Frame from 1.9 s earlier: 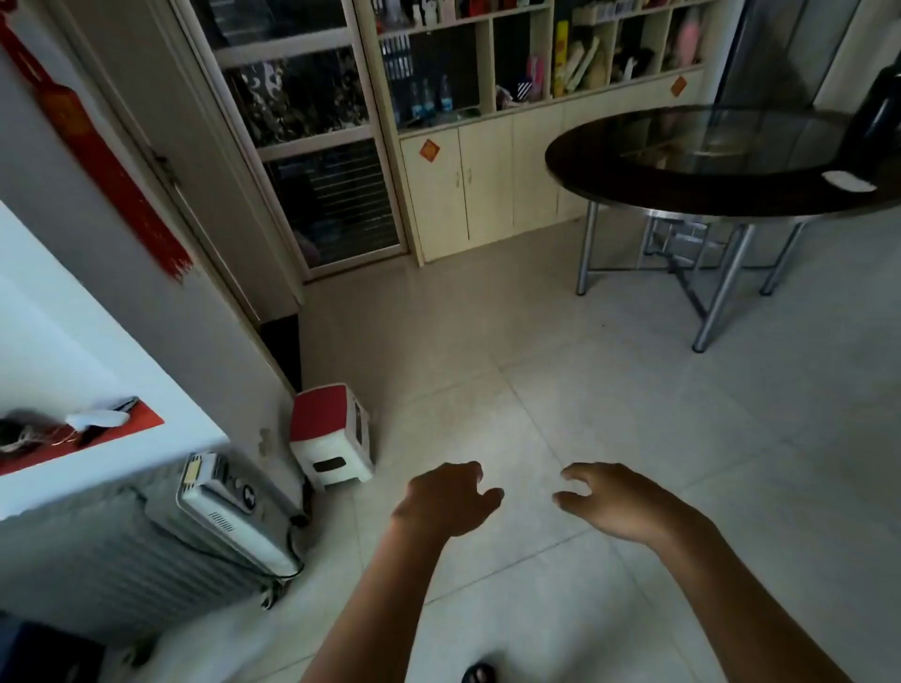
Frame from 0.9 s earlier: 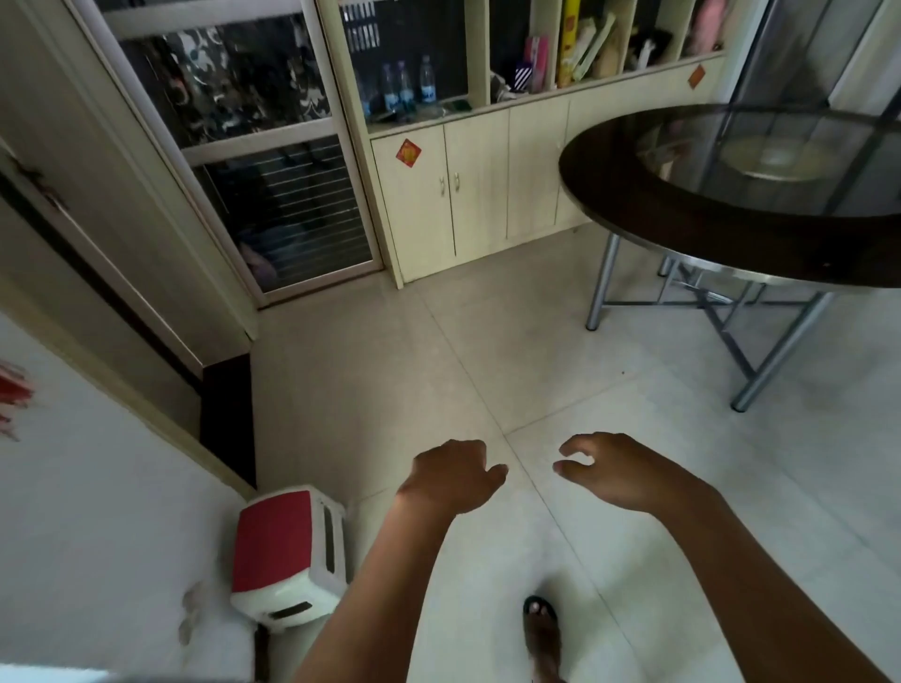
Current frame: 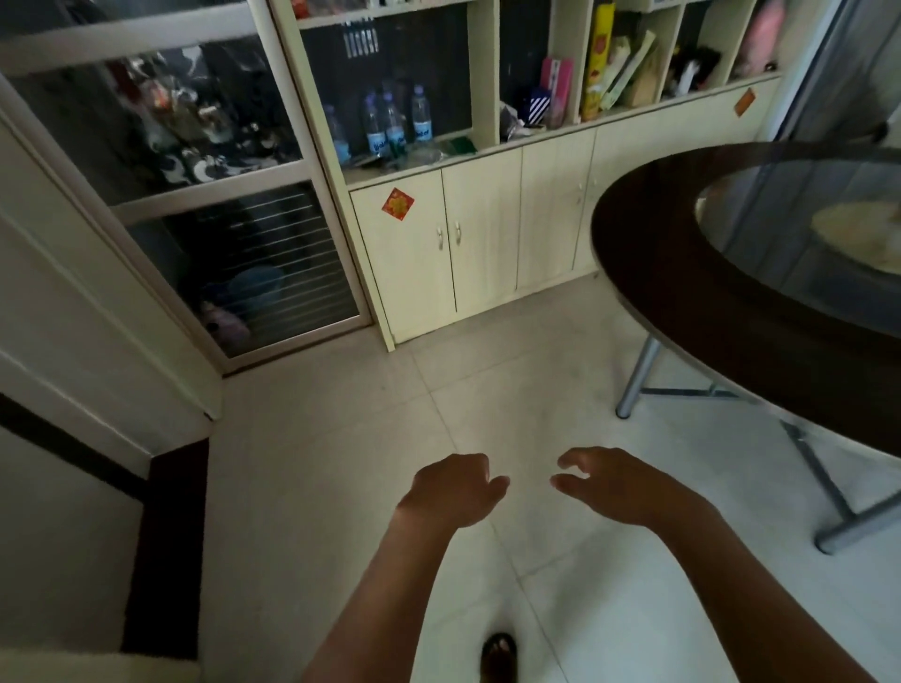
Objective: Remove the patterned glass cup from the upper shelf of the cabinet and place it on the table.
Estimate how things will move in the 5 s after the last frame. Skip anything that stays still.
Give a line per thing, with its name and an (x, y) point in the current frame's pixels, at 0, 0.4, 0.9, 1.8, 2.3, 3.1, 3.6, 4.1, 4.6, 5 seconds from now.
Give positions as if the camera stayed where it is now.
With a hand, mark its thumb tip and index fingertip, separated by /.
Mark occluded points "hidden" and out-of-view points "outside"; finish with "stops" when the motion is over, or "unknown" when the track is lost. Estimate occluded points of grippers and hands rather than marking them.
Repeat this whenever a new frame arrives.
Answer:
left hand: (507, 463)/(484, 466) (503, 326)/(486, 336) (519, 222)/(504, 235) (509, 102)/(499, 112) (527, 7)/(518, 17) outside outside outside outside outside
right hand: (548, 463)/(553, 447) (532, 323)/(538, 321) (541, 214)/(544, 218) (520, 98)/(524, 103) (540, 8)/(539, 10) outside outside outside outside outside

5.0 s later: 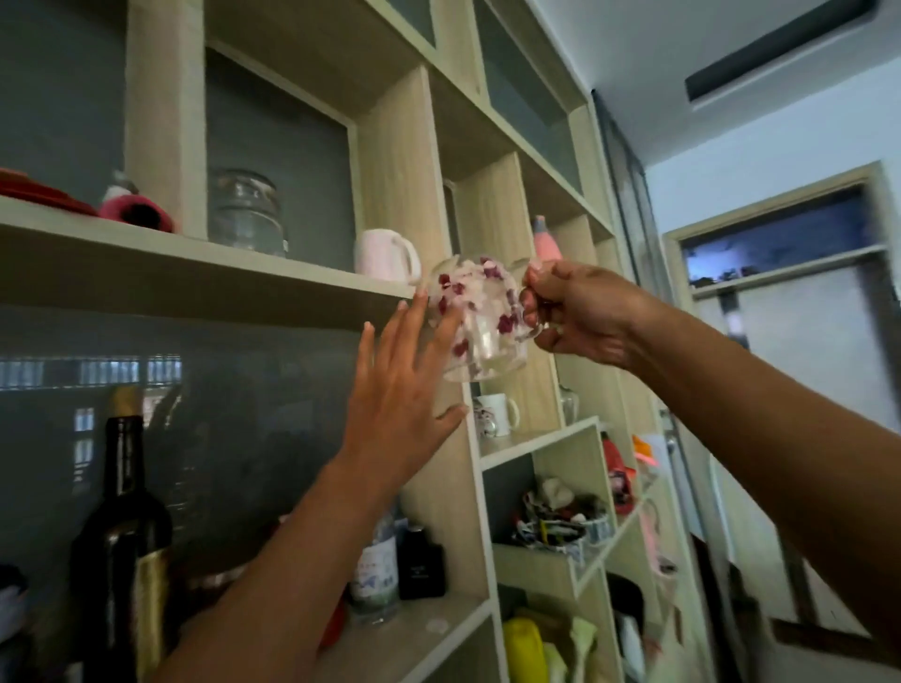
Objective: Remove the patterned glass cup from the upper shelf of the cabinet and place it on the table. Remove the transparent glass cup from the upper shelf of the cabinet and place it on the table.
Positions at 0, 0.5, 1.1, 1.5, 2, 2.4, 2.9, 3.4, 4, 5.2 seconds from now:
floral patterned glass cup: (477, 317) (669, 571) outside outside outside outside outside stops
left hand: (481, 422)/(464, 311) (692, 650)/(665, 550) outside outside outside outside outside outside outside (275, 319)/(270, 235)
right hand: (531, 282)/(535, 294) (716, 498)/(720, 524) outside outside outside outside outside outside outside (216, 208)/(253, 183)

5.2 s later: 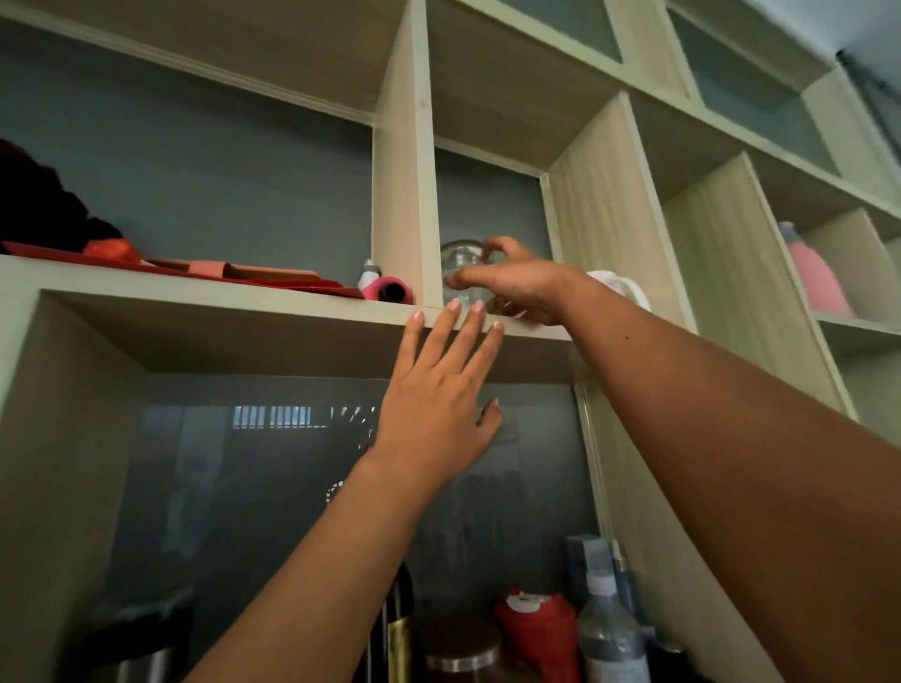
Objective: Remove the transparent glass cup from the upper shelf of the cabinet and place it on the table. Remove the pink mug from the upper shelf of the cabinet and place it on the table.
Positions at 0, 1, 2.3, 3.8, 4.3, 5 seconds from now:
clear glass tumbler: (466, 273) (680, 455) hidden hidden hidden hidden
left hand: (508, 384)/(503, 297) (781, 564)/(643, 357) unknown
right hand: (449, 278)/(475, 249) (707, 413)/(653, 495) unknown

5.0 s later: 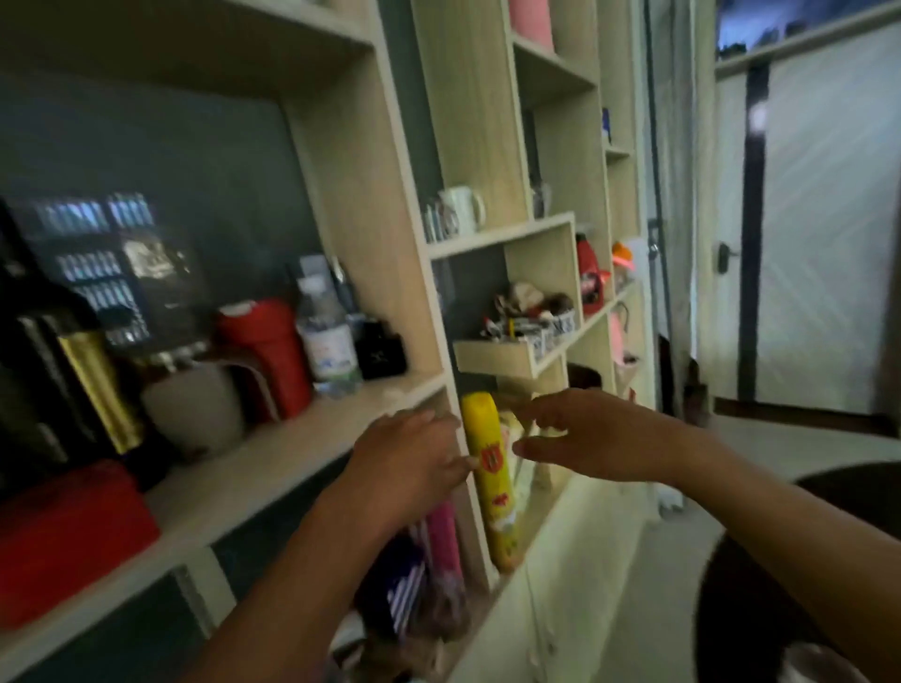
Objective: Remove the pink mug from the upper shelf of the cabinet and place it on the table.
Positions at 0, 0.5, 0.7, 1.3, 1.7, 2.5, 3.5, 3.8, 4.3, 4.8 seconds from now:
pink ceramic mug: hidden outside outside outside outside (331, 67) (747, 677) outside outside outside
left hand: (475, 435)/(460, 403) (262, 22)/outside (267, 77)/outside (258, 115)/(240, 17) (264, 111)/(239, 13) (417, 183)/(336, 65) outside/(674, 614) outside outside outside
right hand: (499, 429)/(500, 410) (349, 30)/(359, 43) outside (318, 13)/outside outside (426, 70)/(425, 114) (834, 678)/outside outside outside outside

